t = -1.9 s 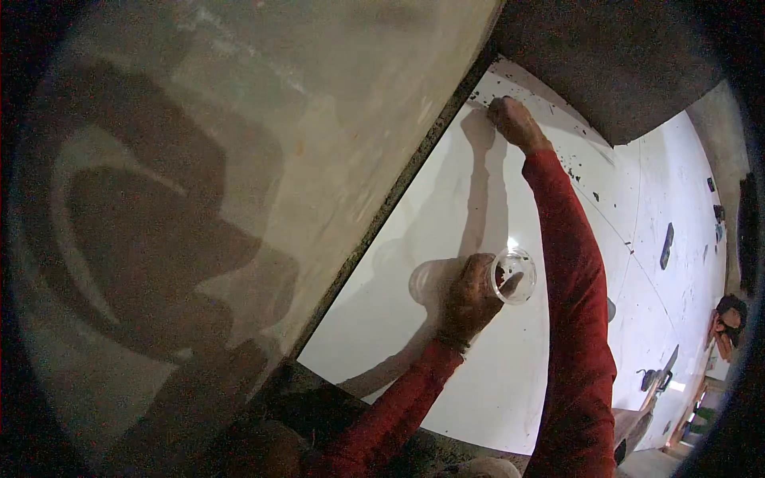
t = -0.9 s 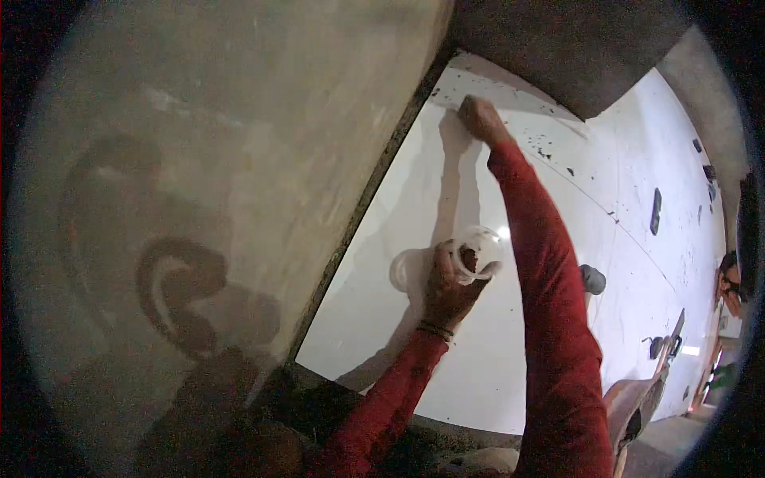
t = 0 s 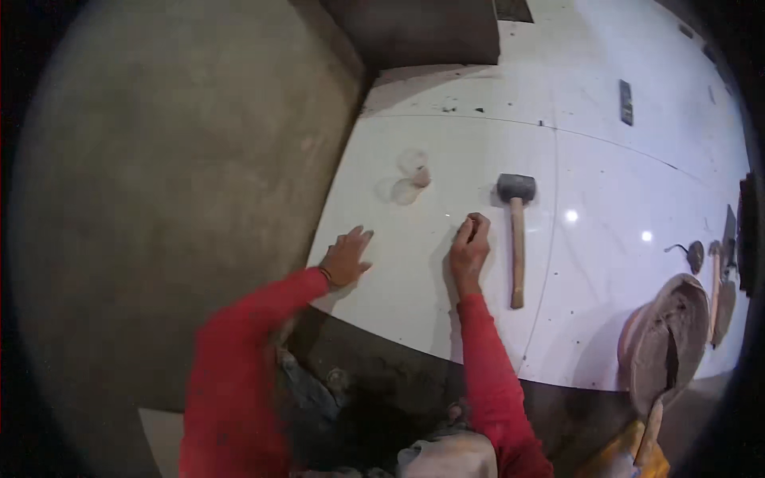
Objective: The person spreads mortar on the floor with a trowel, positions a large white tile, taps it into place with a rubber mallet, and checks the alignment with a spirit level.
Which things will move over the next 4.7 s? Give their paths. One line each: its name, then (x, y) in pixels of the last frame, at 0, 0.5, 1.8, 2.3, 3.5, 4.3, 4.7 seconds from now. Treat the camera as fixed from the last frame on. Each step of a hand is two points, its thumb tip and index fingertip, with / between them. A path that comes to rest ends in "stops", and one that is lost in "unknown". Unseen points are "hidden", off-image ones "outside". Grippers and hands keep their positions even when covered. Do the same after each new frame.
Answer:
rubber mallet with wooden handle: (516, 222) (516, 222) hidden hidden (535, 219) (432, 90) (434, 144)
left hand: (366, 252)/(358, 224) (347, 183)/(345, 170) (366, 146)/(365, 146) (371, 145)/(367, 146) (370, 146)/(369, 148) (376, 146)/(368, 144) (370, 145)/(364, 144)
right hand: (467, 221)/(467, 217) (441, 238)/(441, 226) (397, 113)/(400, 109) (395, 114)/(400, 113) (547, 240)/(559, 234) (445, 111)/(461, 110) (455, 132)/(456, 124)

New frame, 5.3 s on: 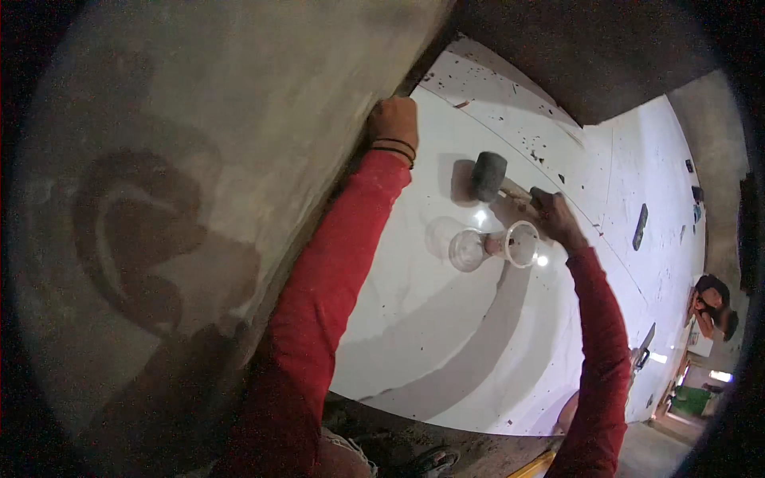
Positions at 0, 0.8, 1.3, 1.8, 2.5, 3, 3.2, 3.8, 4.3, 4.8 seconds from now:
rubber mallet with wooden handle: (510, 190) (543, 203) (539, 150) (560, 228) (589, 287) (595, 271) (598, 283) (597, 286) (584, 334) (546, 357)
left hand: (412, 125)/(403, 116) (463, 103)/(456, 97) (458, 106)/(453, 99) (457, 101)/(447, 90) (433, 156)/(409, 117) (386, 126)/(381, 126) (399, 121)/(387, 120) (397, 126)/(384, 124) (346, 263)/(324, 228) (271, 314)/(246, 291)
right hand: (530, 202)/(531, 199) (544, 218)/(545, 233) (539, 179)/(546, 181) (556, 246)/(552, 259) (582, 307)/(583, 308) (587, 287)/(585, 293) (588, 293)/(588, 296) (590, 294)/(584, 300) (580, 359)/(578, 362) (528, 384)/(540, 369)

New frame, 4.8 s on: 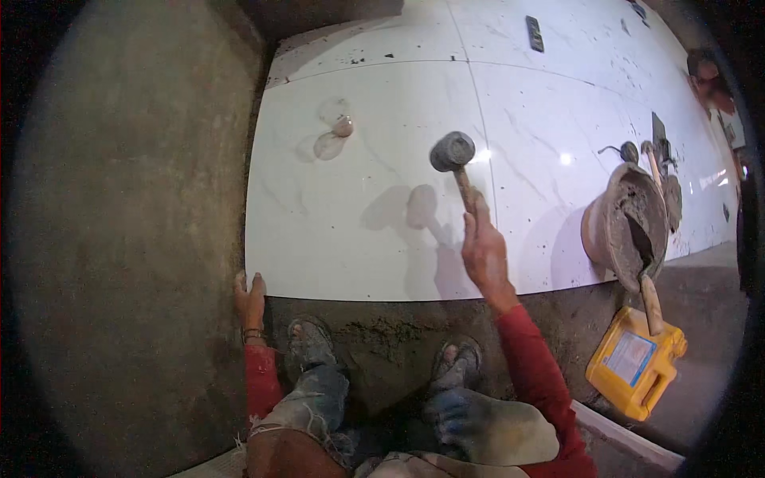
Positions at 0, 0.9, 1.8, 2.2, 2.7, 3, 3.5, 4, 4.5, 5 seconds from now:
rubber mallet with wooden handle: (463, 180) (548, 191) (562, 179) (557, 171) (546, 209) (529, 216) (489, 181) (491, 190) (487, 182) (484, 180)
left hand: (253, 273)/(239, 271) (476, 119)/(467, 92) (475, 70)/(465, 52) (490, 132)/(486, 102) (491, 291)/(504, 258) (484, 307)/(502, 279) (478, 293)/(503, 284) stops
right hand: (467, 216)/(473, 197) (540, 199)/(534, 207) (554, 185)/(547, 190) (547, 181)/(542, 188) (540, 220)/(534, 226) (534, 249)/(540, 236) (502, 218)/(507, 201) stops

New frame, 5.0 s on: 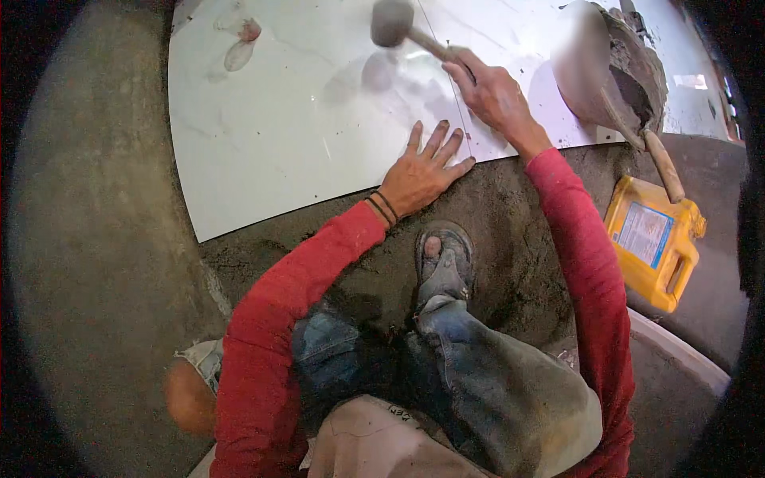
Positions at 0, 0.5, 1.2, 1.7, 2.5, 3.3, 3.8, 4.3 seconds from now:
rubber mallet with wooden handle: (422, 39) (424, 41) (432, 52) (436, 42) (338, 97) (530, 50) stops
left hand: (451, 174)/(473, 158) (449, 174)/(472, 159) (435, 181)/(464, 163) (463, 176)/(477, 150) (246, 216)/(232, 182) (374, 49)/(371, 16) outside outside
right hand: (450, 69)/(453, 54) (452, 71)/(456, 58) (457, 78)/(472, 74) (457, 64)/(469, 64) (364, 117)/(378, 112) outside outside outside

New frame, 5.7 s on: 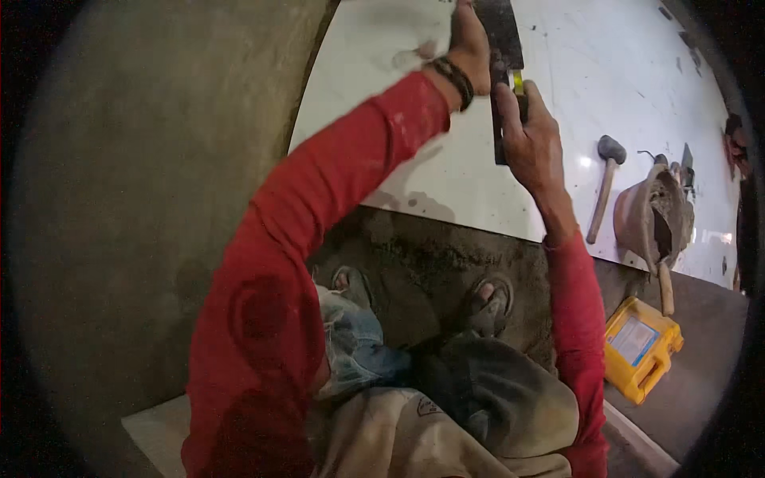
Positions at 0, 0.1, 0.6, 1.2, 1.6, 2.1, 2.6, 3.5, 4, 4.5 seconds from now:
black spirit level with yellow vial: (509, 80) (497, 113) (513, 134) (481, 135) (478, 134) (263, 219) (476, 135) (411, 141) (416, 138) (410, 133)
left hand: outside/(502, 23) outside (417, 203)/(420, 162) (414, 136)/(405, 100) (475, 237)/(496, 207) (505, 188)/(517, 157) (406, 159)/(395, 120) (542, 376)/(528, 378) (534, 398)/(533, 387) (534, 420)/(546, 385)
right hand: (506, 82)/(507, 89) (500, 124)/(503, 127) (519, 139)/(517, 148) (498, 133)/(479, 155) (495, 132)/(472, 156) (296, 237)/(310, 204) (479, 159)/(488, 147) (460, 180)/(476, 142) (456, 159)/(459, 140) (458, 150)/(463, 129)

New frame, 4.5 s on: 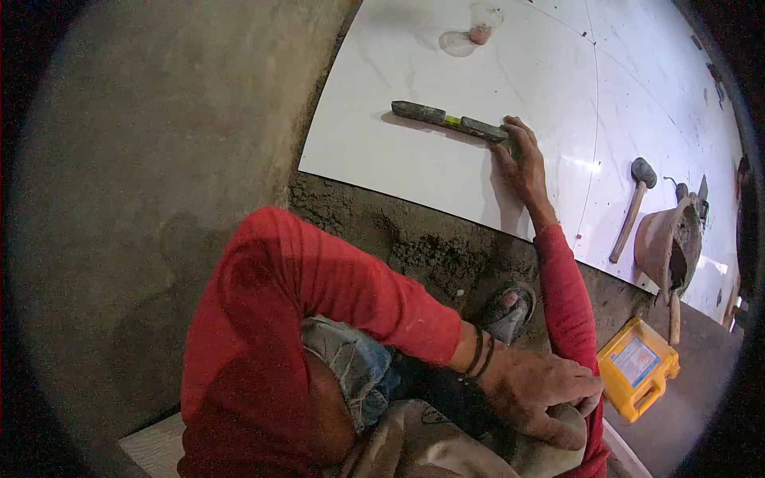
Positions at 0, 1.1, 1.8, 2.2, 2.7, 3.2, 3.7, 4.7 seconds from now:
left hand: (569, 445)/(577, 409) (507, 435)/(555, 396) (501, 438)/(554, 398) (500, 437)/(553, 397) (506, 439)/(554, 397) (498, 435)/(552, 393) (504, 420)/(524, 388) (392, 121)/(393, 102)

